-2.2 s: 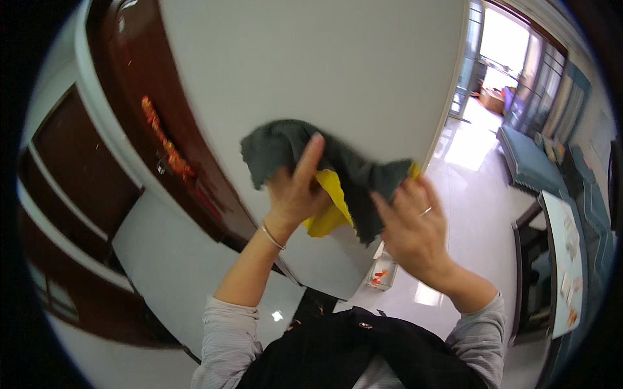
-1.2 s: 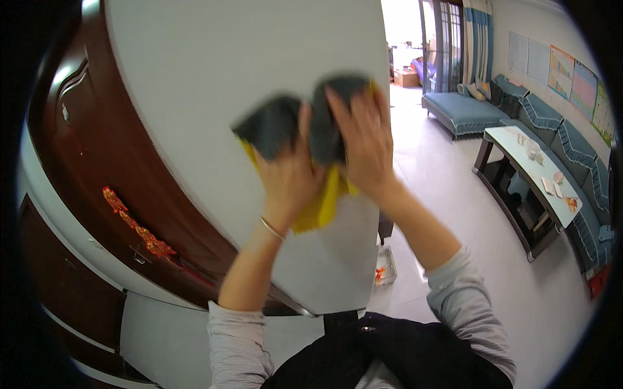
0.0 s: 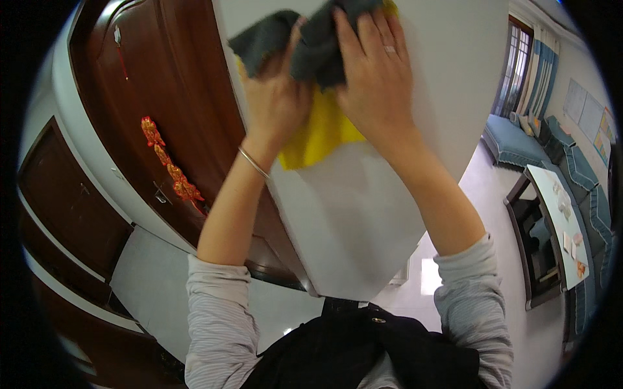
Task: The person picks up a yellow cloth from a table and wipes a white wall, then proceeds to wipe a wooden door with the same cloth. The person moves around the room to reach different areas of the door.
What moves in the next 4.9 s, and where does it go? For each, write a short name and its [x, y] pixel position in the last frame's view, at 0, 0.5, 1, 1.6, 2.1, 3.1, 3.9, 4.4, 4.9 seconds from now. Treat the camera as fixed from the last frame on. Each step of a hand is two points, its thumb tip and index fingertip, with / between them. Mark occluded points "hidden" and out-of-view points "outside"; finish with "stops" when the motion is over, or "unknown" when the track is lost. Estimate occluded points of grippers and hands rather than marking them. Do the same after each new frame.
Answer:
yellow and gray cleaning cloth: [316, 73] [284, 216] [232, 81] [241, 139] [282, 235] [276, 212] [375, 271] [413, 230] [365, 278]
left hand: [306, 78]/[306, 36] [291, 222]/[286, 203] [229, 80]/[225, 50] [238, 134]/[227, 117] [290, 246]/[286, 235] [295, 214]/[264, 200] [369, 277]/[378, 266] [407, 238]/[422, 223] [354, 281]/[366, 278]
right hand: [347, 64]/[345, 19] [302, 219]/[291, 202] [248, 63]/[236, 33] [225, 127]/[213, 100] [281, 245]/[269, 232] [295, 220]/[288, 201] [397, 275]/[395, 268] [433, 242]/[438, 226] [369, 280]/[376, 276]

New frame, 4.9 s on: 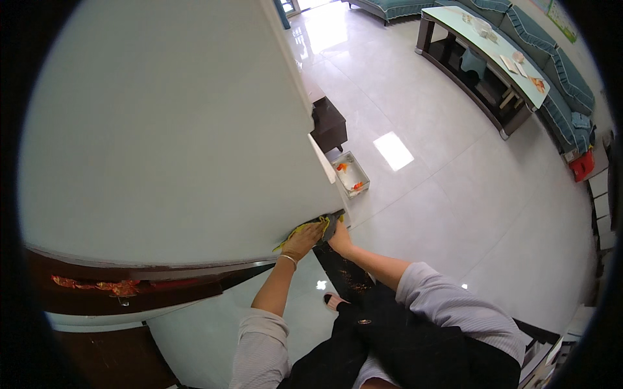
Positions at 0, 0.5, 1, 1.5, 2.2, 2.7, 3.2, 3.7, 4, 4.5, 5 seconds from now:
yellow and gray cleaning cloth: [319, 229] [246, 245] [86, 228] [190, 242] hidden [48, 127] hidden hidden hidden hidden hidden
left hand: [310, 240]/[320, 228] [239, 258]/[235, 243] [99, 232]/[47, 223] [190, 259]/[164, 239] unknown
right hand: [324, 227]/[328, 217] [263, 244]/[262, 236] [117, 219]/[75, 199] [216, 239]/[192, 225] unknown

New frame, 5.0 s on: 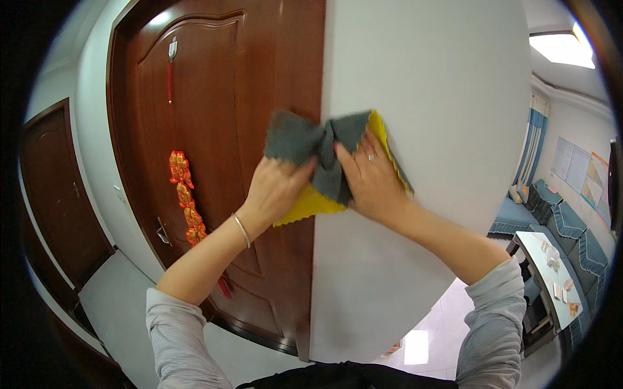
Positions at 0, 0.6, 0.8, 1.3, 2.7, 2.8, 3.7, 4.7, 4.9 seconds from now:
yellow and gray cleaning cloth: [329, 165] [303, 31] [301, 85] [301, 246] [292, 141] [294, 126] [306, 273] [290, 103] [294, 141]
left hand: [302, 175]/[318, 157] outside [291, 71]/[283, 39] [301, 264]/[298, 239] [289, 144]/[276, 97] [290, 126]/[275, 79] [301, 280]/[299, 256] [279, 89]/[268, 57] [285, 144]/[278, 104]
right hand: [349, 173]/[338, 143] outside [297, 68]/[294, 30] [299, 254]/[289, 229] [298, 142]/[302, 101] [300, 124]/[306, 81] [300, 277]/[312, 259] [291, 98]/[290, 55] [291, 146]/[296, 102]

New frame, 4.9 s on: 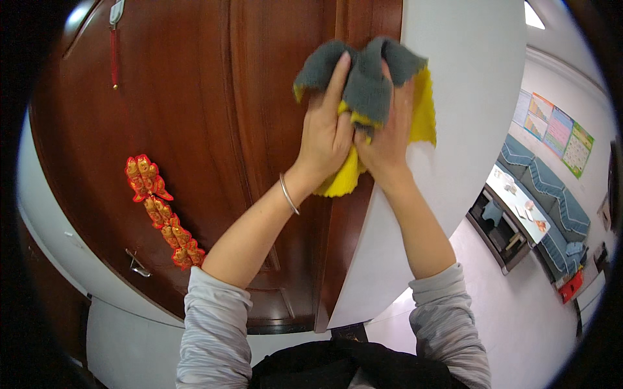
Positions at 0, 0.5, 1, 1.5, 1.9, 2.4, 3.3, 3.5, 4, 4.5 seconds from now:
yellow and gray cleaning cloth: [366, 105] [353, 202] [376, 17] [365, 147] [375, 14] [374, 84] [360, 30] [352, 80] [357, 10] [351, 96]
left hand: [345, 109]/[345, 58] [336, 209]/[344, 175] outside [344, 159]/[347, 109] outside [348, 94]/[346, 39] [336, 18]/outside [343, 79]/[336, 42] outside [345, 102]/[334, 65]
right hand: [347, 110]/[378, 58] [343, 211]/[363, 172] [365, 9]/outside [352, 159]/[377, 106] [361, 13]/outside [362, 101]/[386, 43] [349, 32]/outside [349, 94]/[364, 32] outside [349, 112]/[364, 53]

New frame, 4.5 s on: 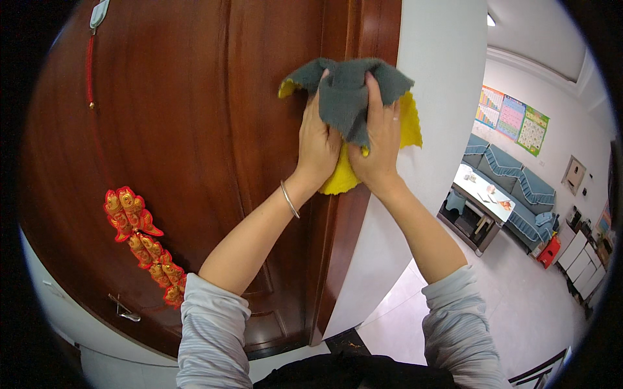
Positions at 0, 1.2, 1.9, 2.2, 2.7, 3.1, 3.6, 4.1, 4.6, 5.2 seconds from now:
yellow and gray cleaning cloth: [350, 113] [340, 193] [339, 185] [338, 219] [335, 218] [330, 228] [325, 263] [327, 246] [318, 297] [313, 324]
left hand: [342, 118]/[330, 83] [341, 199]/[322, 164] [343, 192]/[321, 154] [337, 227]/[324, 194] [340, 224]/[318, 184] [333, 230]/[316, 202] [326, 273]/[323, 258] [325, 252]/[312, 225] [317, 300]/[308, 284] [309, 327]/[309, 321]
right hand: [346, 128]/[370, 74] [331, 205]/[353, 171] [335, 190]/[355, 158] [332, 225]/[351, 200] [337, 226]/[357, 199] [330, 234]/[340, 210] [323, 272]/[326, 254] [327, 256]/[336, 238] [321, 305]/[329, 293] [318, 328]/[325, 320]

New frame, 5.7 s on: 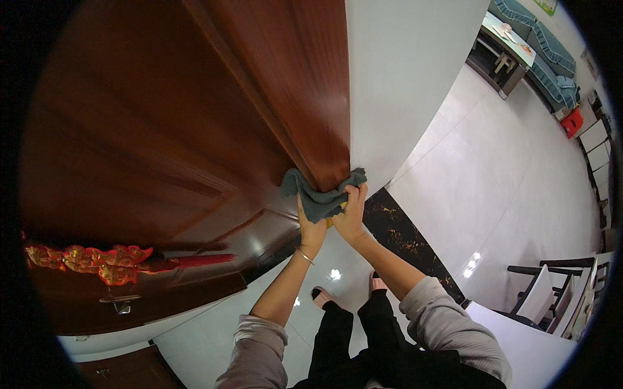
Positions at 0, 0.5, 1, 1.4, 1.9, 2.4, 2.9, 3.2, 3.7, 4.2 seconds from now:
yellow and gray cleaning cloth: [323, 198] [325, 202] [323, 191] [308, 171] [321, 185] [260, 94] [299, 157] [277, 103] [236, 27] [249, 32]
left hand: [323, 201]/[314, 189] [328, 207]/[318, 194] [319, 197]/[314, 185] [308, 173]/[277, 149] [318, 190]/[304, 168] [266, 94]/[205, 44] [308, 164]/[286, 140] [276, 117]/[245, 77] [247, 40]/[191, 5] [247, 46]/[194, 0]
right hand: [332, 205]/[343, 187] [331, 207]/[342, 189] [333, 199]/[342, 180] [324, 178]/[335, 151] [334, 193]/[341, 172] [295, 107]/[324, 64] [318, 166]/[334, 135] [296, 111]/[325, 62] [272, 42]/outside [267, 34]/outside

